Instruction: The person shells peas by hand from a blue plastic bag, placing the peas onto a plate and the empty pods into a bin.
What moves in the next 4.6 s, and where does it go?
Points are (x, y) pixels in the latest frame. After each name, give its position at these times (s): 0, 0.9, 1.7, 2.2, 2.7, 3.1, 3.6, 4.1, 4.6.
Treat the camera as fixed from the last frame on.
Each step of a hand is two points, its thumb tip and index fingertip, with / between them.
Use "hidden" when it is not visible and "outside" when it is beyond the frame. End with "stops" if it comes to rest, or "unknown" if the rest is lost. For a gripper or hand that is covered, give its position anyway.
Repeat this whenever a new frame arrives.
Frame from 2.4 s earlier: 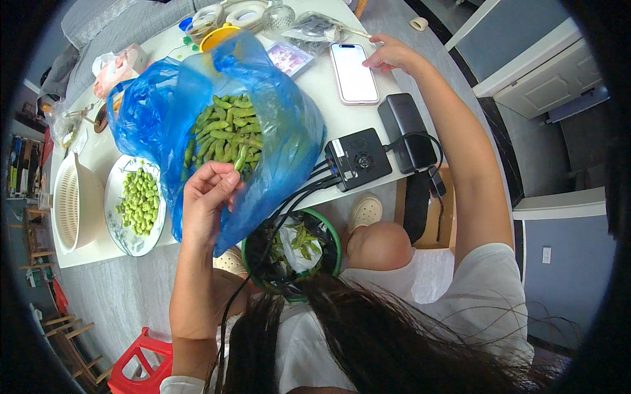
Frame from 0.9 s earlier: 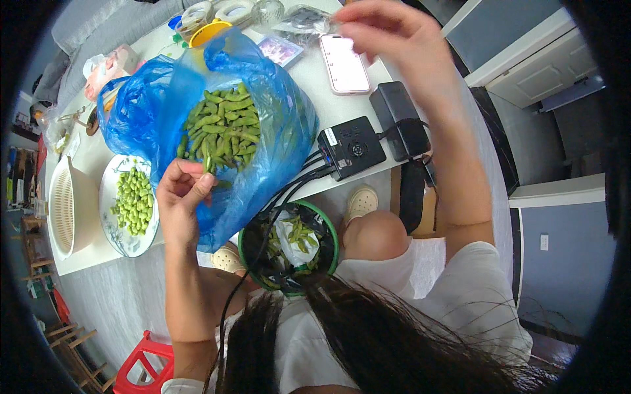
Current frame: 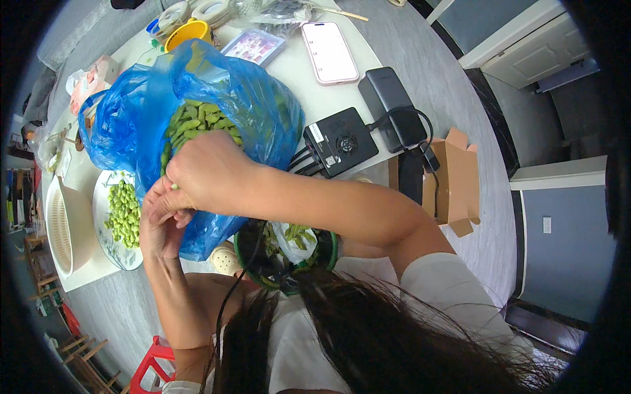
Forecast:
green pea pod: (175, 185) (194, 174) (239, 254) hidden hidden hidden hidden hidden hidden
green pea pod: hidden hidden hidden hidden hidden hidden (185, 161) (197, 156) (203, 153)
left hand: (179, 193)/(179, 183) (174, 165)/(185, 164) (222, 268)/(219, 239) (199, 179)/(194, 159) (202, 174)/(199, 159) (181, 167)/(175, 156) (194, 171)/(186, 154) (201, 172)/(191, 160) (201, 171)/(195, 157)
right hand: (162, 210)/(188, 191) (191, 167)/(203, 173) (210, 158)/(196, 159) (209, 162)/(199, 163) (202, 236)/(210, 232) outside/(272, 382) (194, 161)/(202, 157) (203, 167)/(209, 161) (208, 164)/(211, 159)

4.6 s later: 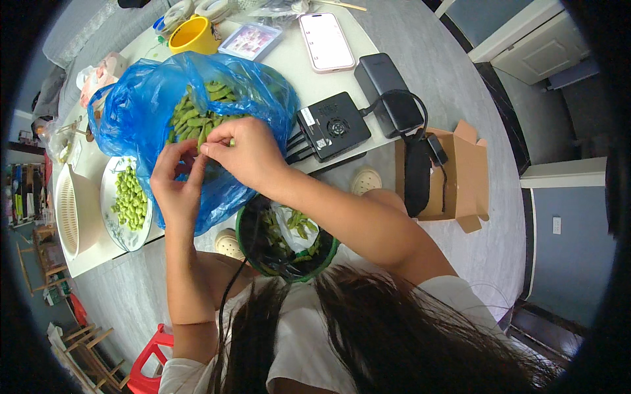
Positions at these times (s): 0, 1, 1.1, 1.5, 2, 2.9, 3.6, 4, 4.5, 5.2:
green pea pod: (202, 139) (206, 142) (206, 142) (207, 142) (201, 142) (210, 149) hidden hidden hidden hidden
handful of shelled peas: hidden hidden hidden hidden hidden (233, 165) (194, 159) hidden hidden hidden
left hand: (201, 155)/(196, 142) (209, 160)/(199, 156) (210, 160)/(200, 156) (214, 158)/(203, 157) (201, 154)/(194, 151) (216, 161)/(203, 162) (264, 264)/(271, 235) (264, 251)/(264, 228) (270, 241)/(271, 222) (269, 237)/(269, 219)
right hand: (206, 148)/(210, 144) (212, 152)/(216, 151) (213, 153)/(217, 151) (214, 148)/(216, 150) (214, 139)/(220, 147) (213, 147)/(215, 153) (180, 123)/(171, 147) (96, 170)/(109, 175) (145, 183)/(139, 184) (142, 191)/(136, 193)

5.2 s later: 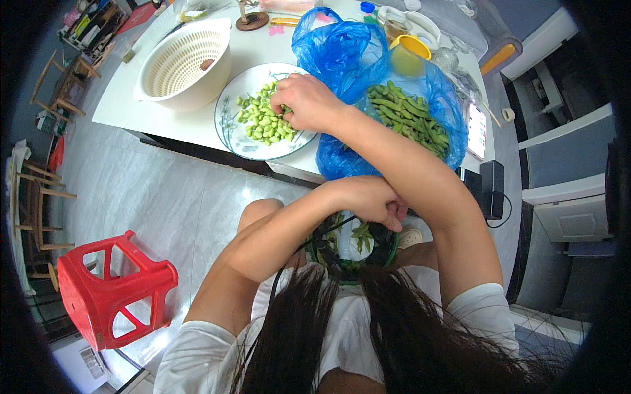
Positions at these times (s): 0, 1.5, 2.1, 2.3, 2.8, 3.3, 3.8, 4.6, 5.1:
blue plastic bag of pea pods: (396, 118) (396, 118) (402, 128) (410, 126) stops
left hand: (397, 232)/(396, 219) (380, 146)/(383, 129) (386, 139)/(380, 129) (388, 138)/(385, 127) (385, 145)/(382, 133) (387, 147)/(385, 136) stops
right hand: (288, 115)/(284, 111) (468, 191)/(464, 179) (427, 164)/(433, 152) (437, 158)/(439, 146) (489, 153)/(495, 144) (471, 149)/(480, 146) stops

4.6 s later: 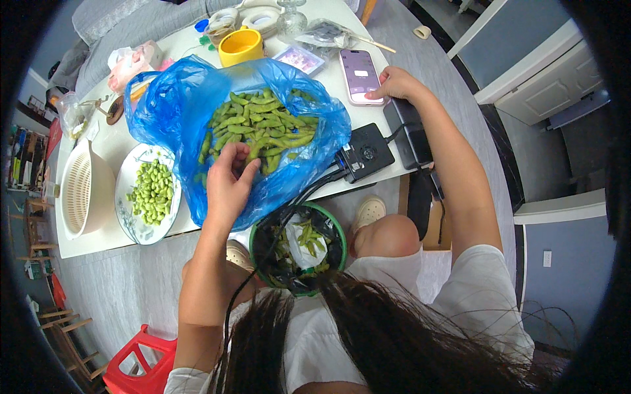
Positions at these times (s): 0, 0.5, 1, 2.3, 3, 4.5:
green pea pod: (256, 148) (256, 148) (256, 148) (253, 144) (243, 145) (245, 148)
left hand: (256, 163)/(248, 154) (258, 164)/(250, 154) (257, 162)/(249, 151) (255, 160)/(245, 151) (253, 156)/(243, 149) (248, 150)/(256, 159)
right hand: (367, 99)/(382, 86) (367, 99)/(382, 86) (367, 99)/(382, 86) (367, 99)/(381, 86) (368, 99)/(382, 85) (262, 151)/(261, 147)

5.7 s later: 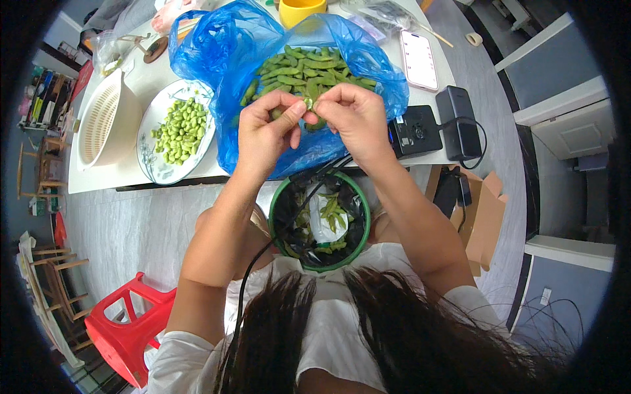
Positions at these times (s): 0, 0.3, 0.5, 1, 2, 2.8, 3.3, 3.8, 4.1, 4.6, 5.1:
green pea pod: (311, 96) (311, 95) (309, 96) (307, 103) (312, 125) hidden hidden hidden hidden hidden hidden
left hand: (304, 105)/(305, 108) (293, 99)/(300, 98) (291, 98)/(298, 97) (294, 101)/(296, 97) (296, 139)/(291, 128) (301, 132)/(297, 76) (308, 121)/(306, 106) (307, 123)/(297, 115) (309, 121)/(298, 115) (303, 121)/(302, 105) (300, 140)/(297, 120)
right hand: (317, 104)/(318, 107) (324, 96)/(326, 107) (322, 96)/(324, 105) (318, 104)/(317, 93) (354, 84)/(337, 93) (317, 111)/(314, 114) (314, 102)/(313, 101) (316, 110)/(314, 111) (316, 108)/(314, 111) (326, 97)/(321, 104) (351, 137)/(353, 137)

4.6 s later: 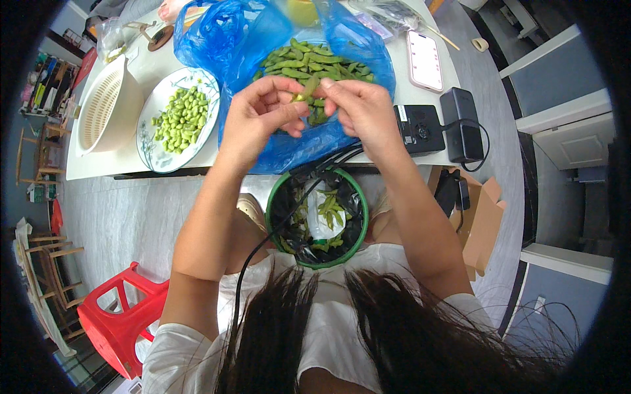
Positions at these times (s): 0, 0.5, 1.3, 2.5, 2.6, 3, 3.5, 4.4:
green pea pod: hidden hidden (321, 102) (309, 97) (309, 97) (315, 93) (313, 93) (310, 91)
left hand: (305, 114)/(305, 98) (302, 133)/(299, 113) (298, 113)/(293, 107) (303, 113)/(299, 104) (303, 113)/(299, 104) (312, 106)/(311, 98) (296, 88)/(302, 91) (305, 92)/(297, 92)
right hand: (330, 91)/(325, 98) (353, 133)/(355, 133) (325, 107)/(330, 104) (314, 106)/(312, 106) (314, 104)/(312, 105) (326, 97)/(326, 107) (330, 91)/(333, 102) (327, 91)/(324, 100)

